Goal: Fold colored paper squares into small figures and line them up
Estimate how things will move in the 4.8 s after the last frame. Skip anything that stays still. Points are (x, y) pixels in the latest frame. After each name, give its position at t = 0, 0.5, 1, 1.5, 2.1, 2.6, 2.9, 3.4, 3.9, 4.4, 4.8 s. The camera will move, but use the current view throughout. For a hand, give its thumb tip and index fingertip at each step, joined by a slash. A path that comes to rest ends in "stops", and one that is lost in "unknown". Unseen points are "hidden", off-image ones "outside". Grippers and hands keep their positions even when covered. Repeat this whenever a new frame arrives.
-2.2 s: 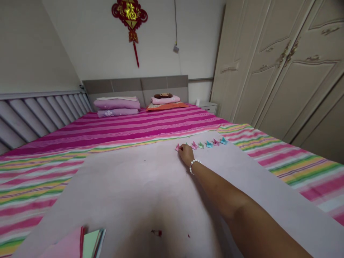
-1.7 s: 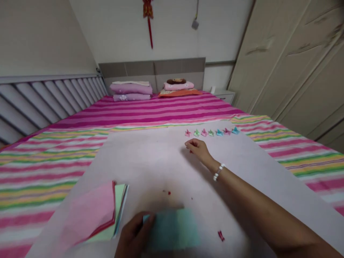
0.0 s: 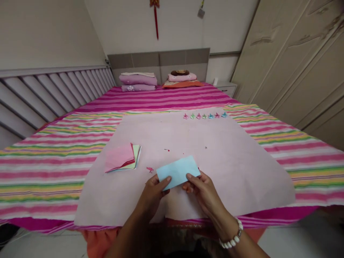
light blue paper sheet: (178, 172) (169, 171) (170, 172) (172, 172) (179, 179) (180, 181) (178, 181) (178, 183) (177, 177) (177, 181) (173, 189)
left hand: (171, 177)/(171, 174) (173, 172)/(173, 174) (176, 177)/(176, 181) (179, 182)/(179, 181) (176, 179)/(166, 178) (176, 183)/(173, 173) (172, 178)/(172, 175) (174, 179)/(171, 183) (171, 173)/(166, 184) (176, 177)/(175, 182) (168, 161)/(168, 166)
right hand: (188, 173)/(188, 175) (185, 175)/(184, 176) (185, 187)/(184, 183) (183, 180)/(186, 180) (179, 181)/(182, 181) (186, 169)/(187, 161) (184, 172)/(183, 165) (176, 177)/(180, 179) (177, 178)/(175, 172) (173, 183)/(180, 188) (171, 191)/(182, 194)

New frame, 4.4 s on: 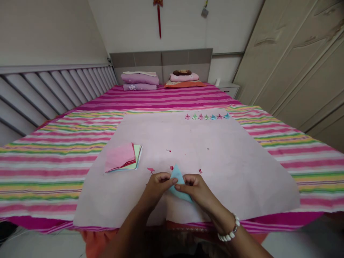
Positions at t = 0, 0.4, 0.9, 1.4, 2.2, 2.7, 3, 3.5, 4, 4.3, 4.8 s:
light blue paper sheet: (179, 183) (174, 191) (182, 181) (183, 184) (183, 186) stops
left hand: (178, 179)/(177, 184) (170, 162)/(170, 167) (175, 179)/(174, 184) (176, 181)/(174, 187) (177, 181)/(173, 190) stops
right hand: (175, 185)/(181, 190) (173, 193)/(184, 197) (182, 175)/(185, 185) (186, 171)/(185, 184) (187, 174)/(186, 165) (186, 172)/(187, 171) stops

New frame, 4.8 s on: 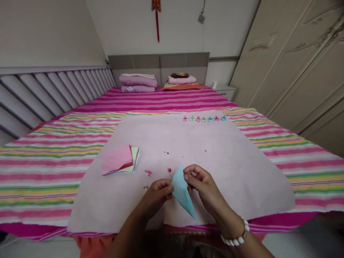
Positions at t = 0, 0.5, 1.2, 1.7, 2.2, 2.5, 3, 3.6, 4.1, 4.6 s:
light blue paper sheet: (181, 190) (179, 181) (176, 182) (174, 180) (177, 184) (178, 183) (176, 177) stops
left hand: (174, 186)/(172, 193) (175, 178)/(174, 180) (176, 184)/(177, 178) (175, 180)/(176, 175) (174, 181)/(175, 169) (175, 182)/(179, 171) (178, 184)/(181, 174) (178, 179)/(178, 182) (173, 171)/(170, 182) (174, 173)/(170, 184)
right hand: (183, 174)/(184, 173) (179, 180)/(178, 180) (182, 179)/(175, 177) (182, 182)/(174, 178) (184, 179)/(175, 174) (185, 178)/(180, 174) (184, 173)/(181, 172) (174, 183)/(178, 185) (174, 190)/(179, 195) (179, 193)/(177, 182)

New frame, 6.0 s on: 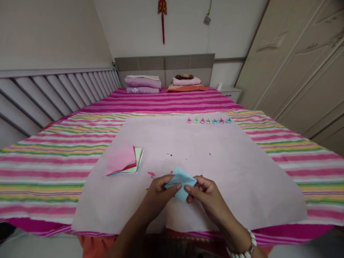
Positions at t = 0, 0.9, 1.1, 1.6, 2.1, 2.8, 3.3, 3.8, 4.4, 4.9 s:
left hand: (182, 185)/(186, 187) (184, 184)/(175, 171) (182, 181)/(180, 185) (175, 177)/(170, 179) (179, 188)/(179, 180) (177, 184)/(180, 184) (181, 186)/(180, 188) (182, 183)/(182, 175) (182, 184)/(179, 194) (179, 183)/(174, 195)
right hand: (185, 187)/(187, 189) (183, 185)/(187, 187) (183, 184)/(188, 189) (189, 178)/(193, 184) (189, 184)/(188, 181) (191, 184)/(186, 182) (187, 185)/(188, 189) (190, 178)/(191, 182) (185, 177)/(191, 187) (186, 174)/(186, 184)

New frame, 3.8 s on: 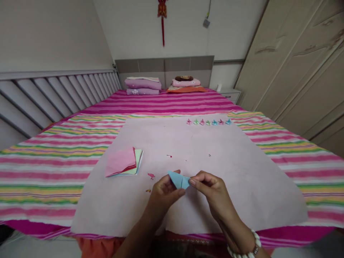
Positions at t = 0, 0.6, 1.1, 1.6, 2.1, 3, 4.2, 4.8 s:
light blue paper sheet: (180, 181) (185, 182) (184, 188) (183, 176) (182, 174) (174, 177) stops
left hand: (182, 185)/(182, 177) (182, 186)/(179, 196) (179, 185)/(174, 196) (182, 176)/(176, 169) (180, 180)/(176, 169) (176, 180)/(179, 170) (178, 181)/(180, 169) (179, 181)/(180, 170)
right hand: (190, 180)/(191, 183) (185, 178)/(190, 188) (186, 176)/(186, 186) (183, 178)/(184, 180) (184, 176)/(183, 180) (181, 184)/(173, 181) (183, 184)/(175, 176) (184, 185)/(175, 179)

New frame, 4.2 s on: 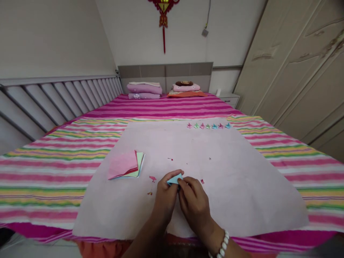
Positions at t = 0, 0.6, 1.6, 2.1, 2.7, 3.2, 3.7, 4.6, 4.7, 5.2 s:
light blue paper sheet: (175, 179) (176, 180) (176, 182) (180, 188) (187, 185) (183, 188) (174, 176) (175, 178) stops
left hand: (180, 183)/(182, 171) (181, 184)/(181, 172) (179, 185)/(183, 177) (177, 186)/(185, 178) (183, 189)/(180, 171) (183, 196)/(188, 196) (179, 185)/(181, 187) (180, 181)/(178, 190) (180, 181)/(178, 190) (182, 189)/(179, 194)
right hand: (185, 186)/(176, 178) (185, 187)/(177, 181) (183, 186)/(178, 179) (185, 185)/(178, 179) (187, 181)/(183, 179) (183, 183)/(179, 183) (186, 174)/(180, 180) (181, 188)/(179, 189) stops

